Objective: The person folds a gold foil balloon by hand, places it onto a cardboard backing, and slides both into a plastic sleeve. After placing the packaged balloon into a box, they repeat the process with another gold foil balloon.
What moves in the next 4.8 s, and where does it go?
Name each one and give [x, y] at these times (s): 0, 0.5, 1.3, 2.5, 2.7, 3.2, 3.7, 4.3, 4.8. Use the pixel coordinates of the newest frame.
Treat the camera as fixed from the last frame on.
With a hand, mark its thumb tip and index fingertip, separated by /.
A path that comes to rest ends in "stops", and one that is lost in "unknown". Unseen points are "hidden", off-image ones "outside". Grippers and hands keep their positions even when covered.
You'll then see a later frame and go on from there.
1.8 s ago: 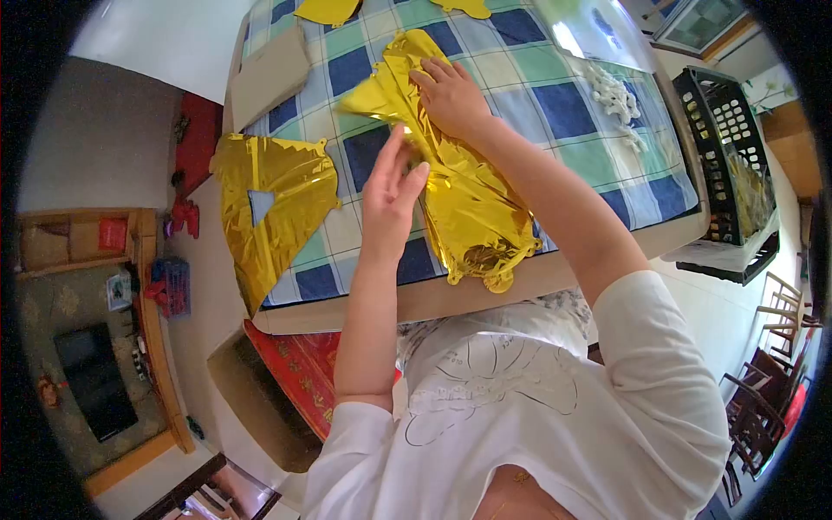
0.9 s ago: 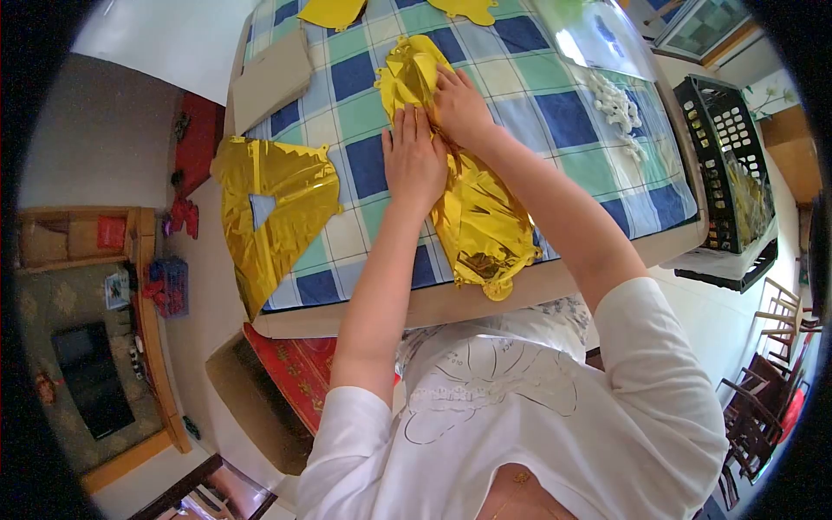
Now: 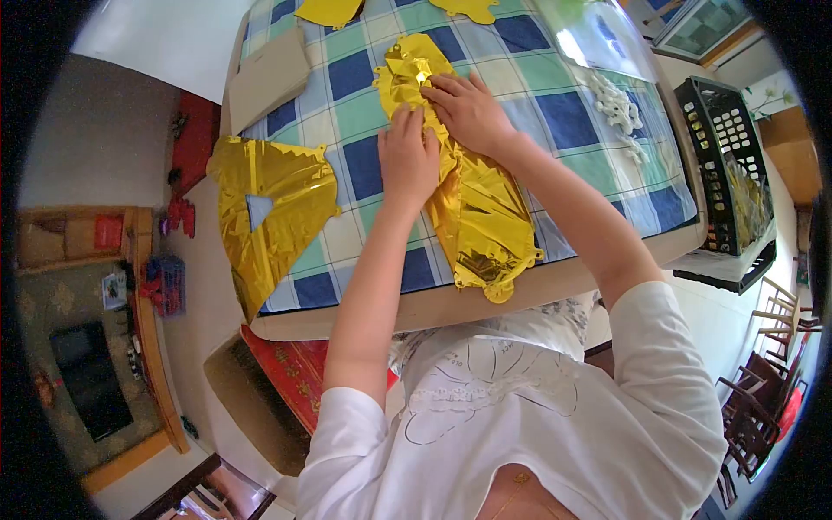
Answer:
left hand: [428, 130]/[416, 106] [415, 99]/[408, 77] [416, 111]/[410, 92] [463, 278]/[447, 278] [463, 283]/[454, 285] [438, 250]/[435, 231] [427, 214]/[423, 195] [452, 261]/[447, 248] [461, 278]/[453, 280]

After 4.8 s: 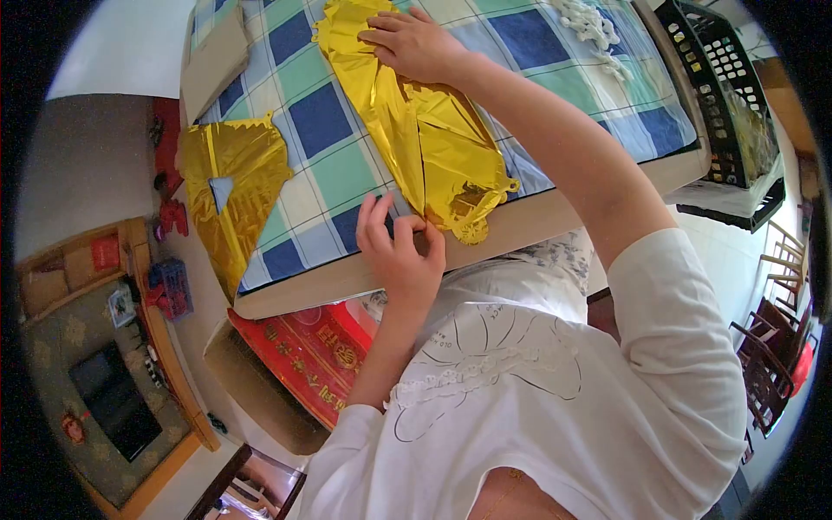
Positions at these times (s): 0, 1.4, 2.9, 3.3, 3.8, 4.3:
left hand: [427, 225]/[416, 227] [417, 225]/[411, 207] [363, 102]/[354, 77] [358, 106]/[339, 76] [408, 216]/[380, 165] [384, 80]/[365, 55]
right hand: [375, 49]/[364, 33] [378, 49]/[364, 33] [381, 48]/[367, 32] [380, 46]/[366, 31] [379, 48]/[366, 32] [381, 32]/[370, 12]

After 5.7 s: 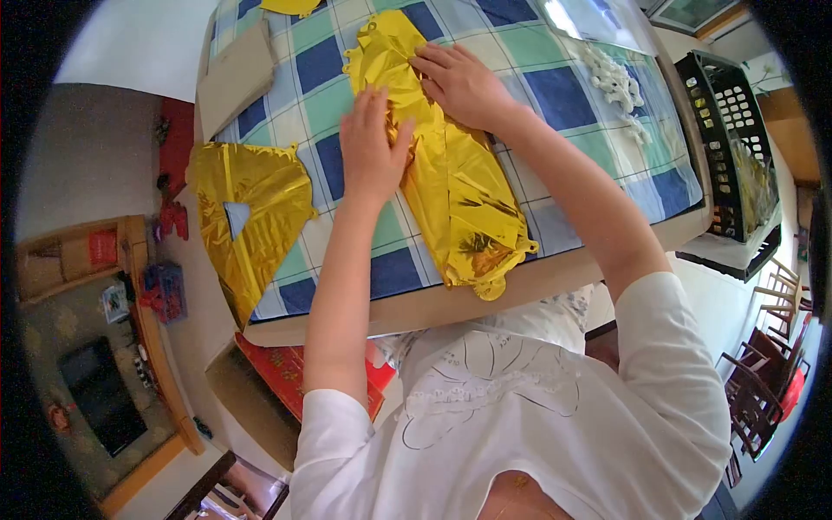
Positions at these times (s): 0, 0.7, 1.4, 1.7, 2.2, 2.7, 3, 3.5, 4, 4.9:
gold foil balloon: [438, 156] [439, 154] [439, 151] [439, 151] [435, 149] [437, 150] [405, 90] [409, 94] [410, 88] [477, 224]
cardboard backing sheet: [237, 77] [237, 77] [237, 77] [237, 77] [237, 72] [276, 65] [421, 171] [435, 178] [432, 170] [438, 151]
left hand: [407, 119]/[386, 88] [423, 103]/[403, 72] [424, 104]/[402, 70] [422, 104]/[402, 72] [257, 104]/[248, 88] [279, 93]/[282, 81] [459, 244]/[458, 203] [444, 205]/[442, 163] [452, 177]/[445, 138] [457, 158]/[448, 119]
right hand: [425, 81]/[416, 58] [430, 78]/[418, 59] [496, 105]/[471, 97] [449, 70]/[435, 57] [449, 73]/[435, 59] [448, 73]/[434, 59] [449, 71]/[435, 59] [468, 64]/[430, 59] [465, 64]/[427, 61] [544, 178]/[537, 170]

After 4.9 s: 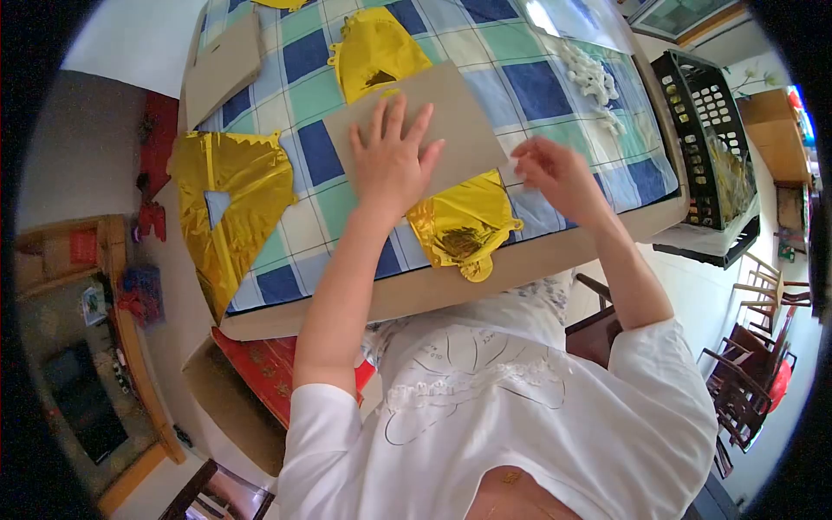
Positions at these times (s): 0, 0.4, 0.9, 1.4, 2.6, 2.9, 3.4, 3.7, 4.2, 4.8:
gold foil balloon: [455, 211] [456, 211] [449, 230] [401, 90] [402, 89] [402, 88] [398, 86] [427, 175] [436, 181] [432, 192]
cardboard backing sheet: [419, 138] [422, 137] [417, 154] [424, 170] [424, 171] [426, 171] [426, 176] [434, 173] [429, 172] [420, 173]
left hand: [437, 145]/[428, 107] [435, 144]/[429, 105] [438, 162]/[437, 122] [441, 191]/[438, 145] [445, 195]/[438, 144] [447, 195]/[436, 147] [447, 195]/[436, 147] [438, 206]/[431, 166] [424, 201]/[411, 158] [367, 193]/[366, 162]
right hand: [521, 163]/[514, 156] [502, 190]/[493, 190] [500, 189]/[490, 175] [477, 168]/[470, 136] [476, 140]/[473, 116] [424, 73]/[443, 75] [449, 86]/[436, 79] [418, 93]/[406, 83] [415, 127]/[397, 112] [387, 154]/[371, 127]

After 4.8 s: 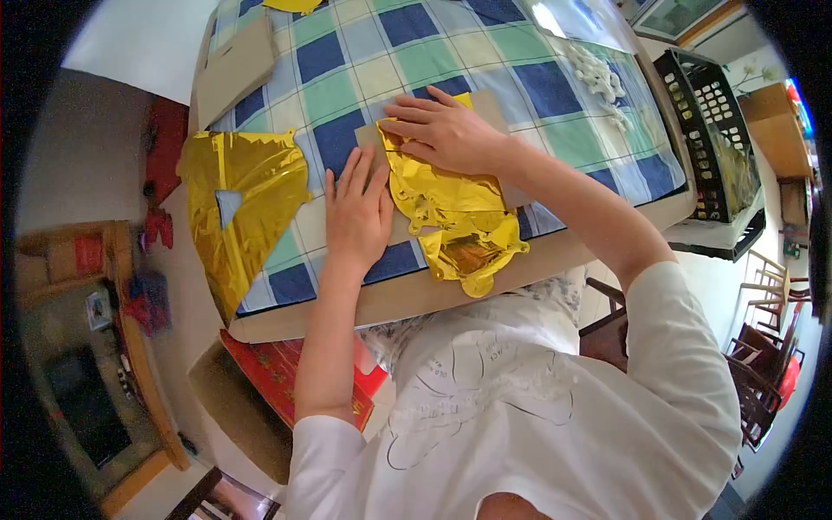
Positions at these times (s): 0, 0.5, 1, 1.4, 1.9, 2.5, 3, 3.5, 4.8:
gold foil balloon: [449, 188] [448, 189] [452, 199] [454, 201] [459, 191] [458, 190] [443, 130] [436, 130] [434, 146]
cardboard backing sheet: [439, 166] [439, 168] [440, 172] [441, 172] [446, 177] [446, 171] [430, 113] stops
left hand: [383, 189]/[382, 159] [382, 190]/[382, 162] [386, 191]/[385, 164] [409, 154]/[395, 119] unknown
right hand: [404, 151]/[387, 125] [409, 154]/[389, 133] [416, 168]/[396, 147] [421, 166]/[399, 144] [481, 149]/[469, 126] [492, 105]/[497, 91] [458, 44]/[461, 41] [444, 86]/[433, 65] [430, 106]/[415, 89]

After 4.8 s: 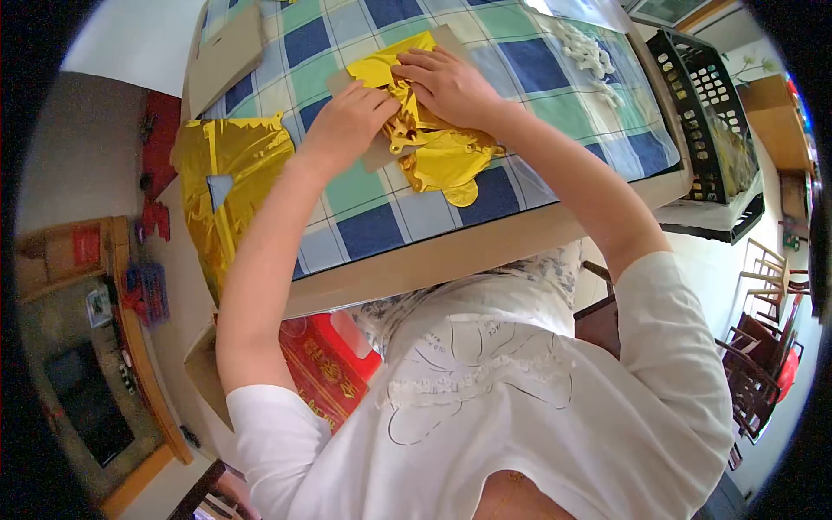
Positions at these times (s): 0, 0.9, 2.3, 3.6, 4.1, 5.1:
gold foil balloon: [419, 122] [423, 124] [419, 116] [429, 110] [428, 108] [412, 75]
cardboard backing sheet: [411, 94] [411, 92] [411, 96] [420, 93] [477, 94] [453, 164]
left hand: [378, 118]/[394, 101] [405, 117]/[404, 103] [417, 154]/[424, 124] [394, 103]/[384, 76] stops
right hand: [413, 84]/[399, 67] [413, 86]/[398, 67] [408, 92]/[398, 67] [468, 52]/[475, 44] [500, 69]/[506, 68] [451, 158]/[429, 127]

